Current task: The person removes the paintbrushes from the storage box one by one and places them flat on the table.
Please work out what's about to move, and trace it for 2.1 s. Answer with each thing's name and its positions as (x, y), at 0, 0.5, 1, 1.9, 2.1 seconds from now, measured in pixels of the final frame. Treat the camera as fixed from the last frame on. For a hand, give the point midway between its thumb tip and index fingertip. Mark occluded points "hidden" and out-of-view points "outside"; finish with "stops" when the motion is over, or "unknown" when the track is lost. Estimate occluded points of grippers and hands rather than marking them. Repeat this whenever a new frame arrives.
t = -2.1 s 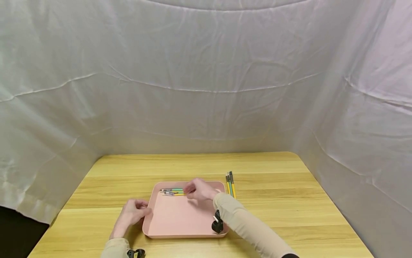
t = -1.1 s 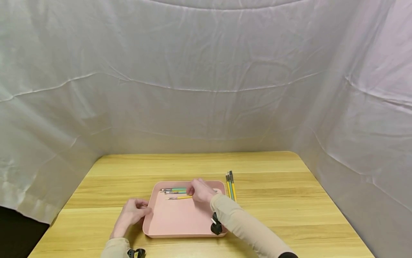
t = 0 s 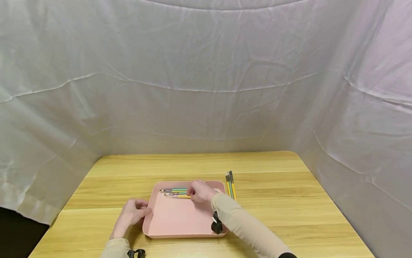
yellow paintbrush: (191, 197) (189, 198) (190, 197) (196, 194) (198, 193)

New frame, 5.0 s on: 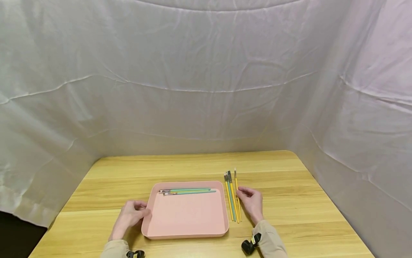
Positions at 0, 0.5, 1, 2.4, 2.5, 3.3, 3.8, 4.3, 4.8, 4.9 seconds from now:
right hand: (238, 190) (238, 191) (237, 191) (237, 191) (236, 190) (215, 185) (202, 187) (194, 190) (190, 195) (190, 195)

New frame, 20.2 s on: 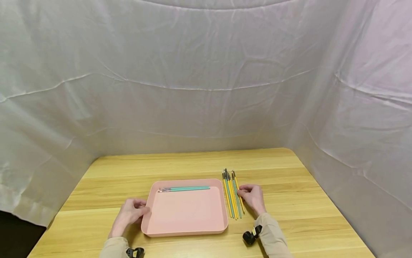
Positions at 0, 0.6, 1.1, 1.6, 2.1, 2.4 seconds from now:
right hand: (240, 190) (240, 190) (223, 182) (193, 187) (187, 189) (184, 190)

